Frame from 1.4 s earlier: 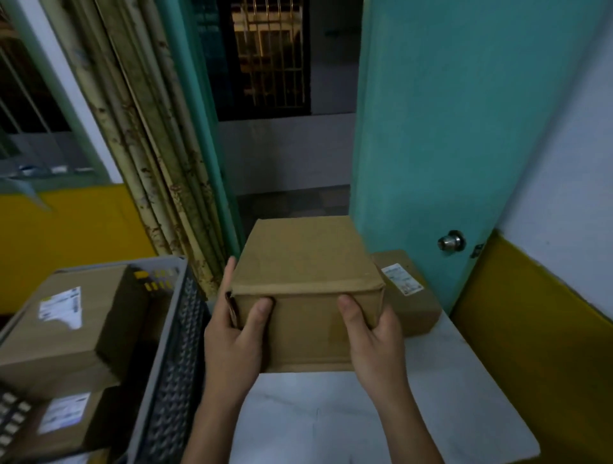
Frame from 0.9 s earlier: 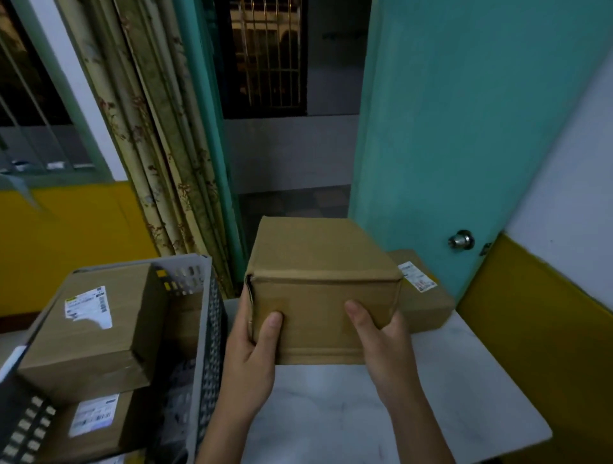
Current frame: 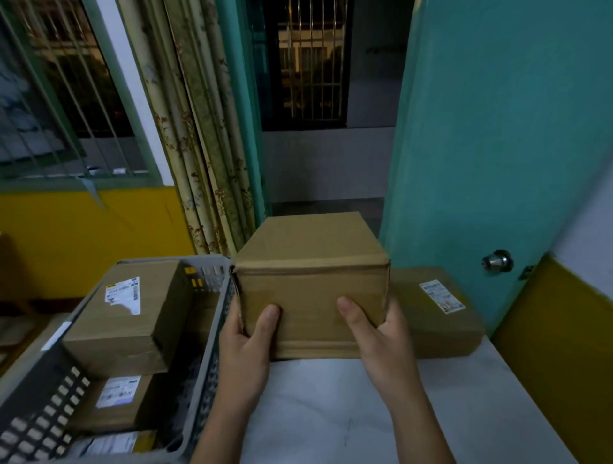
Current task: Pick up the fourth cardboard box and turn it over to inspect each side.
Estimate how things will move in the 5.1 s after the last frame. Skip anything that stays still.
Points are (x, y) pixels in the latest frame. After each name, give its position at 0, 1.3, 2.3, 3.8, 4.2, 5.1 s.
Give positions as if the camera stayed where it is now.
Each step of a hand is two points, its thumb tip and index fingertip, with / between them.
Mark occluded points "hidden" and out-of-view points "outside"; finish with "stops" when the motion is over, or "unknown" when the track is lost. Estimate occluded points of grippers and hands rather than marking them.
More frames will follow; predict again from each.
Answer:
cardboard box with torn corner: (311, 285) (338, 256) (325, 288) (344, 283) (336, 292) (325, 303)
left hand: (278, 297)/(257, 274) (282, 280)/(265, 249) (259, 267)/(245, 259) (324, 276)/(286, 235) (297, 261)/(276, 254) (279, 266)/(273, 255)
right hand: (338, 296)/(357, 267) (387, 276)/(410, 262) (409, 259)/(397, 249) (396, 265)/(389, 284) (392, 267)/(379, 268) (378, 270)/(374, 269)

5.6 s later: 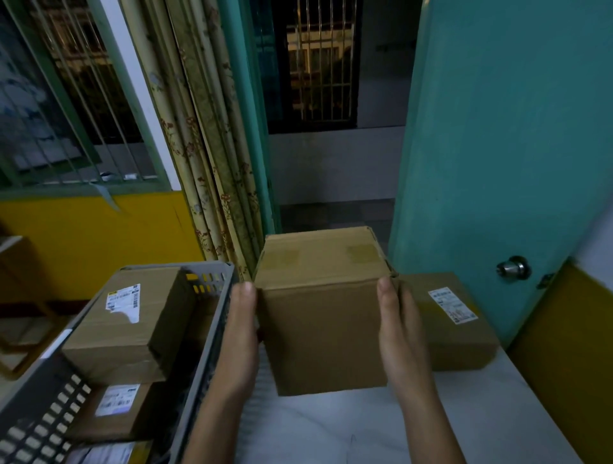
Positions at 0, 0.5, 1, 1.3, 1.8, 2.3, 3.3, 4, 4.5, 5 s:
cardboard box with torn corner: (324, 309) (316, 299) (315, 307) (316, 305) (317, 324) (304, 336) (330, 349) (332, 362) (324, 336) (307, 316)
left hand: (254, 280)/(266, 267) (276, 297)/(263, 270) (259, 299)/(260, 275) (266, 288)/(262, 298) (277, 293)/(269, 276) (268, 291)/(260, 291) (299, 272)/(293, 256) (281, 275)/(288, 261) (271, 313)/(285, 315) (268, 301)/(272, 307)
right hand: (384, 280)/(370, 290) (359, 302)/(362, 283) (372, 297)/(361, 293) (367, 295)/(364, 298) (361, 295)/(361, 304) (357, 295)/(356, 316) (341, 308)/(360, 291) (342, 312)/(347, 292) (377, 294)/(380, 290) (333, 321)/(357, 267)

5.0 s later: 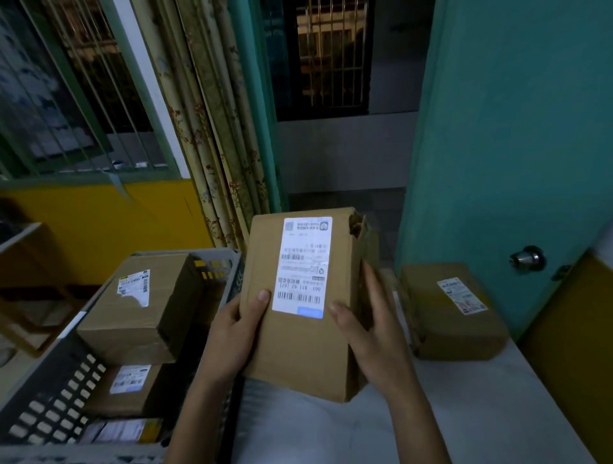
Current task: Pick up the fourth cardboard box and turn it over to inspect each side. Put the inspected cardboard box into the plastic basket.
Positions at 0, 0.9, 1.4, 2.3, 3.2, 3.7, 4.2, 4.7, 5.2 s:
cardboard box with torn corner: (308, 302) (168, 314) (92, 331) (103, 340) (150, 339) (168, 348) (178, 350) (181, 345) (179, 342)
left hand: (270, 287)/(275, 293) (88, 325)/(135, 311) (36, 340)/(59, 324) (68, 388)/(91, 316) (126, 381)/(135, 322) (147, 388)/(156, 339) (158, 379)/(166, 339) (164, 371)/(172, 338) (159, 364)/(168, 330)
right hand: (333, 307)/(360, 254) (199, 315)/(212, 282) (141, 318)/(159, 302) (131, 323)/(158, 293) (157, 335)/(189, 315) (157, 354)/(180, 332) (153, 358)/(173, 339) (153, 353)/(170, 333) (164, 361)/(165, 328)

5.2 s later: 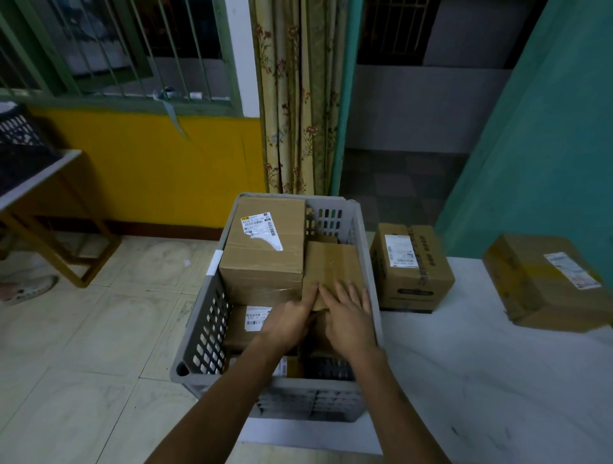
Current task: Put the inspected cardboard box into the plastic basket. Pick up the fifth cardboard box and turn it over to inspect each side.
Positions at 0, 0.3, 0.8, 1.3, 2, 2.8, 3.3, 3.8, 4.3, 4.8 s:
cardboard box with torn corner: (332, 292) (332, 291) (332, 300) (331, 305) (333, 293) stops
left hand: (312, 311)/(314, 279) (307, 314)/(314, 279) (350, 305)/(347, 283) (345, 308)/(342, 293) (409, 222)/(392, 183) outside outside (595, 211)/(578, 191) (564, 283)/(534, 267) (565, 285)/(535, 262)
right hand: (326, 309)/(320, 276) (328, 311)/(320, 279) (365, 265)/(364, 255) (377, 277)/(377, 267) (425, 232)/(441, 218) outside outside outside (601, 278)/(612, 284) (591, 282)/(597, 288)

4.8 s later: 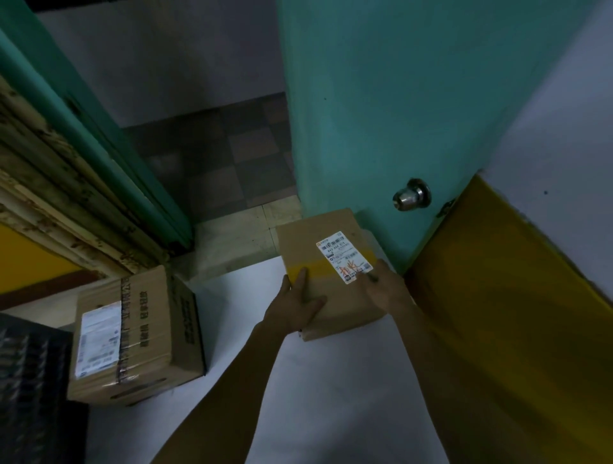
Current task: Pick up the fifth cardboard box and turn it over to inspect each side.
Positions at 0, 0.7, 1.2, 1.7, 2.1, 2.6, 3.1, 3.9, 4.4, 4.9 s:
cardboard box with yellow tape: (331, 274) (237, 255) outside hidden hidden hidden outside outside outside outside
left hand: (326, 294)/(302, 265) (200, 289)/(153, 237) unknown
right hand: (359, 272)/(372, 273) (271, 265)/(285, 251) outside unknown

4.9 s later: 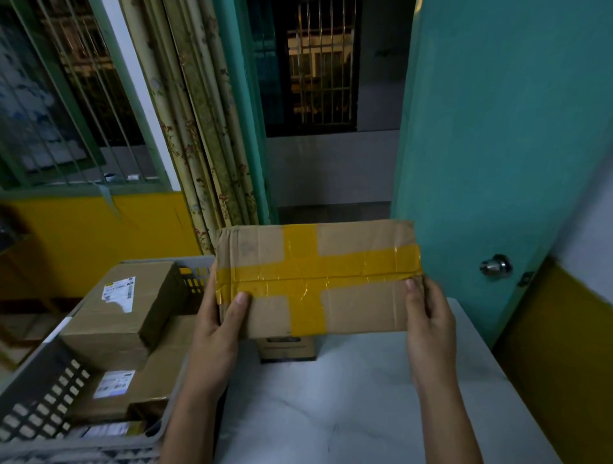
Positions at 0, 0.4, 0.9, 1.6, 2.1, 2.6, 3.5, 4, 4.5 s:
cardboard box with yellow tape: (318, 278) (317, 274) (313, 278) (325, 281) (317, 308) (313, 311) (311, 329) (318, 357) (304, 375)
left hand: (245, 293)/(226, 256) (249, 286)/(221, 260) (223, 294)/(220, 270) (279, 292)/(276, 272) (256, 294)/(261, 278) (244, 299)/(246, 269) (256, 301)/(266, 305) (260, 298)/(266, 316) (265, 296)/(251, 305)
right hand: (413, 281)/(401, 274) (411, 278)/(405, 262) (434, 286)/(404, 275) (395, 275)/(387, 283) (399, 282)/(383, 280) (390, 288)/(375, 288) (366, 299)/(370, 310) (377, 285)/(375, 314) (373, 289)/(357, 309)

